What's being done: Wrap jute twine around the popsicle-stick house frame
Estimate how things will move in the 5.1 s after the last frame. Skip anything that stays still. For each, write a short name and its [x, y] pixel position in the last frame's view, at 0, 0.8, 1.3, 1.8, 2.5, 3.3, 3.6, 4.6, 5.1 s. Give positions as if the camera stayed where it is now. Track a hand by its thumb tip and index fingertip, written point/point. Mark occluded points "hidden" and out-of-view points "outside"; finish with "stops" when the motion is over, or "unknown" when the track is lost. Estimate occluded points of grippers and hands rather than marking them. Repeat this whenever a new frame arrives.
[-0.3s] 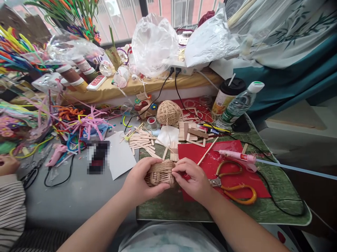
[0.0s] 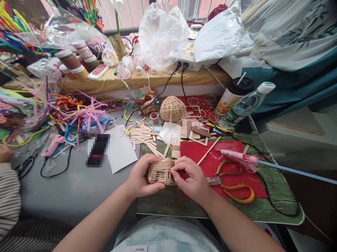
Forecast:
twine-wrapped popsicle-stick house frame: [161, 172] [165, 168] [166, 170] [166, 170] [169, 169] [170, 169] [169, 169] [162, 171] [167, 170]
jute twine strand: [173, 168] [184, 159] [182, 162] [183, 162] [184, 160] [181, 162] [180, 164] [175, 164] [174, 165]
left hand: [164, 187]/[160, 160] [168, 178]/[161, 152] [165, 185]/[157, 157] [167, 182]/[159, 156] [168, 178]/[163, 157] [172, 165]/[172, 159] [168, 162]/[170, 158] [154, 167]/[155, 161] [163, 165]/[170, 158]
right hand: [174, 170]/[173, 173] [183, 165]/[181, 167] [182, 169]/[180, 171] [182, 168]/[183, 172] [182, 167]/[187, 171] [180, 168]/[184, 172] [180, 168]/[183, 170] [175, 167]/[174, 169] [175, 167]/[175, 171]

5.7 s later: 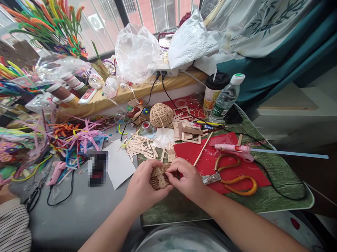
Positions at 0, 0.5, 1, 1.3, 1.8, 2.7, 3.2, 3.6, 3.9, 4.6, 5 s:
twine-wrapped popsicle-stick house frame: [161, 176] [159, 175] [163, 178] [160, 179] [161, 178] [162, 178] [161, 178] [161, 181] [163, 182] [155, 183] [158, 181]
jute twine strand: [167, 171] [174, 163] [170, 172] [171, 171] [172, 170] [167, 174] [175, 167] [173, 167] [168, 175] [166, 174] [165, 175]
left hand: [167, 184]/[161, 166] [155, 184]/[148, 166] [170, 191]/[165, 164] [166, 189]/[159, 165] [169, 190]/[159, 167] [169, 194]/[164, 161] [170, 192]/[158, 164] [166, 198]/[154, 174] [173, 197]/[163, 165] [160, 195]/[152, 176] [167, 190]/[159, 167]
right hand: [169, 172]/[169, 176] [173, 170]/[175, 174] [170, 175]/[171, 178] [171, 175]/[171, 178] [171, 174]/[172, 177] [167, 175]/[168, 178] [176, 173]/[174, 174] [172, 175]/[171, 177] [170, 178]/[167, 180] [167, 177]/[168, 179] [165, 178]/[166, 180]

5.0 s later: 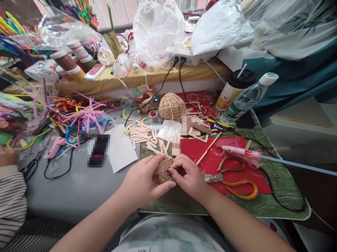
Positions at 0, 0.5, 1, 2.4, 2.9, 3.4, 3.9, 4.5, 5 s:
twine-wrapped popsicle-stick house frame: [163, 172] [162, 171] [165, 171] [171, 168] [162, 164] [172, 171] stops
jute twine strand: [171, 167] [168, 168] [180, 164] [177, 162] [179, 161] [183, 162] [183, 162] [183, 162] [180, 164]
left hand: [172, 183]/[166, 158] [170, 181]/[165, 162] [165, 181]/[166, 158] [179, 185]/[178, 150] [166, 176]/[165, 151] [166, 172]/[166, 161] [162, 166]/[164, 161] [158, 166]/[162, 160] [180, 176]/[178, 160]
right hand: [171, 170]/[172, 172] [169, 169]/[171, 172] [179, 169]/[179, 171] [177, 164]/[176, 167] [179, 165]/[179, 166] [182, 166]/[182, 169] [182, 167]/[183, 170] [182, 167]/[182, 169] [180, 169]/[178, 168]

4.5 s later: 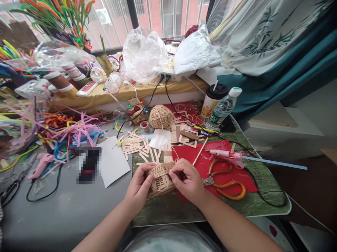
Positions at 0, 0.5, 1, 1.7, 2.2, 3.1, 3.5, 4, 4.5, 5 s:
twine-wrapped popsicle-stick house frame: [161, 178] [161, 177] [154, 182] [155, 182] [154, 179] [156, 180] [159, 175] [154, 179] stops
jute twine strand: [171, 169] [169, 170] [167, 170] [162, 180] [167, 173] [168, 172] [169, 169] [166, 172] stops
left hand: [149, 174]/[153, 168] [170, 182]/[167, 167] [153, 189]/[150, 174] [160, 199]/[159, 167] [158, 196]/[153, 165] [164, 200]/[154, 166] [165, 185]/[162, 163] [161, 189]/[155, 165] [161, 196]/[155, 171] [154, 181]/[154, 172]
right hand: [171, 173]/[171, 175] [169, 175]/[167, 175] [166, 175]/[165, 177] [162, 181]/[162, 184] [168, 177]/[167, 178] [168, 178]/[168, 180] [169, 175]/[168, 176] [166, 175]/[166, 176] [167, 178]/[168, 181] [166, 177]/[168, 181]

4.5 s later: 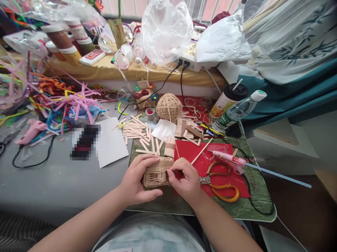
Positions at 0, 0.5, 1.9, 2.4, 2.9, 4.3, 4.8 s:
twine-wrapped popsicle-stick house frame: [157, 172] [157, 171] [158, 169] [162, 169] [156, 168] [159, 171] [166, 169]
left hand: [161, 188]/[158, 161] [155, 171]/[156, 163] [162, 185]/[158, 156] [166, 180]/[165, 151] [160, 180]/[157, 153] [161, 184]/[163, 159] [167, 173]/[172, 156]
right hand: [168, 171]/[169, 174] [167, 170]/[169, 174] [175, 167]/[173, 165] [174, 168]/[171, 167] [171, 166]/[171, 169] [170, 170]/[170, 172] [170, 169]/[170, 171]

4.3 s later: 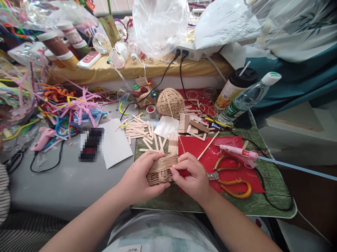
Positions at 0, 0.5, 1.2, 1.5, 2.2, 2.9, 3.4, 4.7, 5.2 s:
twine-wrapped popsicle-stick house frame: [162, 169] [169, 168] [159, 169] [159, 171] [161, 170] [162, 164] [162, 165] [160, 164] [157, 165]
jute twine strand: [174, 165] [173, 164] [171, 164] [165, 169] [178, 162] [176, 158] [175, 159] [174, 159] [170, 161]
left hand: [166, 183]/[166, 157] [171, 172]/[175, 153] [150, 170]/[161, 159] [164, 184]/[161, 156] [169, 182]/[159, 152] [155, 165]/[155, 152] [159, 172]/[157, 152] [164, 177]/[161, 147] [160, 179]/[156, 153]
right hand: [174, 168]/[173, 171] [173, 167]/[174, 169] [171, 167]/[170, 169] [165, 169]/[166, 172] [178, 166]/[176, 165] [175, 162]/[175, 164] [174, 164]/[174, 165] [174, 163]/[173, 163] [172, 166]/[169, 166]

